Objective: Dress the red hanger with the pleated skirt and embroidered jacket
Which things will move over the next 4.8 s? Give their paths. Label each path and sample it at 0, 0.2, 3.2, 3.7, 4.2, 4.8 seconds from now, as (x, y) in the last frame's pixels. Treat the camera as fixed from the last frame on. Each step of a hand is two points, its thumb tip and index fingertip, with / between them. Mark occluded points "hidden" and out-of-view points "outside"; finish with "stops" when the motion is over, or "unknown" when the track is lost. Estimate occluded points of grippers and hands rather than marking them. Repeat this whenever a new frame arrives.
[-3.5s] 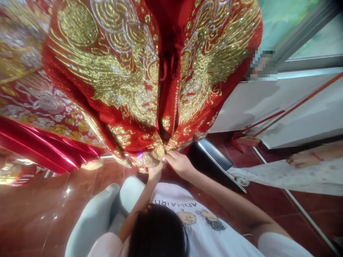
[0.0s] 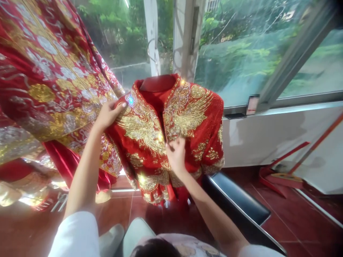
red jacket with gold embroidery: (166, 136) (168, 134) (238, 222) (225, 226) stops
red pleated skirt: (171, 194) (171, 194) (163, 142) (164, 142) (167, 148) (163, 151)
left hand: (126, 105)/(123, 110) (125, 106)/(121, 104) (150, 136)/(150, 139) (163, 159)/(161, 161) (163, 144)/(163, 145) (165, 133)/(165, 126)
right hand: (169, 143)/(168, 140) (175, 179)/(170, 183) (194, 197)/(188, 192) unknown

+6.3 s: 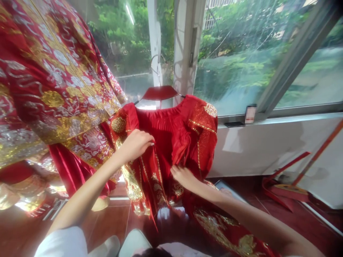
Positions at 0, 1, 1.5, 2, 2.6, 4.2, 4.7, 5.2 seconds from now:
red pleated skirt: (166, 153) (165, 157) (159, 173) (158, 168) (160, 171) (182, 146) (169, 153) (164, 155)
red hanger: (160, 93) (160, 93) (160, 93) (169, 90) (167, 91) (169, 91) (160, 92) (160, 92)
left hand: (153, 143)/(153, 145) (116, 109)/(118, 112) (127, 140)/(123, 141) unknown
right hand: (177, 172)/(174, 174) (208, 96)/(210, 97) (196, 119)/(194, 115) (214, 95)/(197, 102) (237, 85)/(201, 100) (229, 86)/(235, 87) (183, 116)/(177, 114) (209, 116)/(209, 94)

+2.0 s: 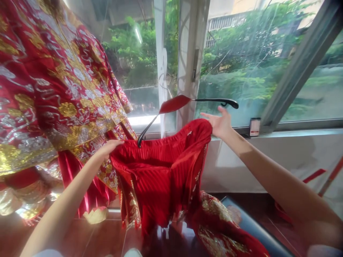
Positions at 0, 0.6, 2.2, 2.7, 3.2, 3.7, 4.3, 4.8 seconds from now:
red pleated skirt: (161, 178) (164, 182) (186, 157) (173, 164) (168, 166) (171, 166) (169, 166) (167, 168)
red hanger: (175, 104) (172, 105) (174, 105) (166, 105) stops
right hand: (217, 108)/(200, 114) (239, 101)/(205, 113) (232, 101)/(237, 102) (187, 127)/(181, 126) (212, 128)/(213, 107) (210, 158)/(207, 151) (213, 122)/(204, 123) (197, 123)/(193, 108)

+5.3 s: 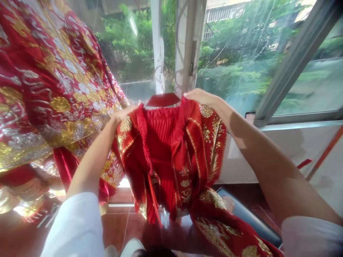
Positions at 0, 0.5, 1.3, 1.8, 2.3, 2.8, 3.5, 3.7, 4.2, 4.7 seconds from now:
red pleated skirt: (169, 157) (171, 156) (169, 155) (166, 155) (166, 154) (166, 152) stops
left hand: (141, 108)/(140, 113) (134, 111)/(136, 112) unknown
right hand: (181, 93)/(189, 99) (208, 110)/(206, 118) (186, 108)/(186, 104) (178, 144)/(183, 145) (180, 156)/(181, 157) (177, 170)/(176, 161) (180, 171)/(179, 164) (170, 181)/(169, 185) (170, 189)/(168, 190) unknown

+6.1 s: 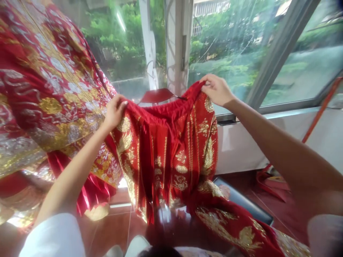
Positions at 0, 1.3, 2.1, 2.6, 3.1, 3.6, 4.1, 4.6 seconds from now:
left hand: (129, 103)/(129, 104) (164, 144)/(165, 148) (162, 158)/(162, 162) (170, 151)/(169, 158) (166, 153)/(167, 160) (168, 153)/(168, 161) (170, 150)/(173, 156) (127, 120)/(129, 123)
right hand: (196, 91)/(192, 89) (169, 148)/(172, 157) (168, 158)/(167, 160) (172, 157)/(169, 153) (169, 152)/(165, 152) (169, 151)/(170, 146) (174, 151)/(170, 151) (201, 105)/(194, 107)

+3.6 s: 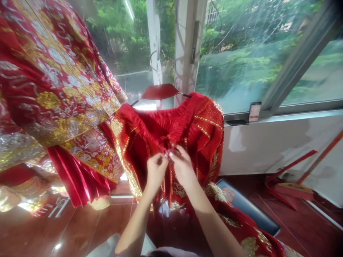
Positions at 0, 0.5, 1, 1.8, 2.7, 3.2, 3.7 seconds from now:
red pleated skirt: (169, 148) (171, 147) (163, 153) (166, 147) (164, 151) stops
left hand: (168, 155)/(168, 163) (170, 153)/(173, 159) (124, 118)/(128, 121) (154, 123)/(151, 124) (161, 107)/(161, 108) (162, 117)/(160, 121) (151, 118)/(150, 122)
right hand: (169, 153)/(171, 147) (174, 154)/(170, 154) (209, 104)/(200, 106) (174, 120)/(175, 124) (166, 108)/(161, 111) (169, 115)/(160, 113) (178, 114)/(179, 115)

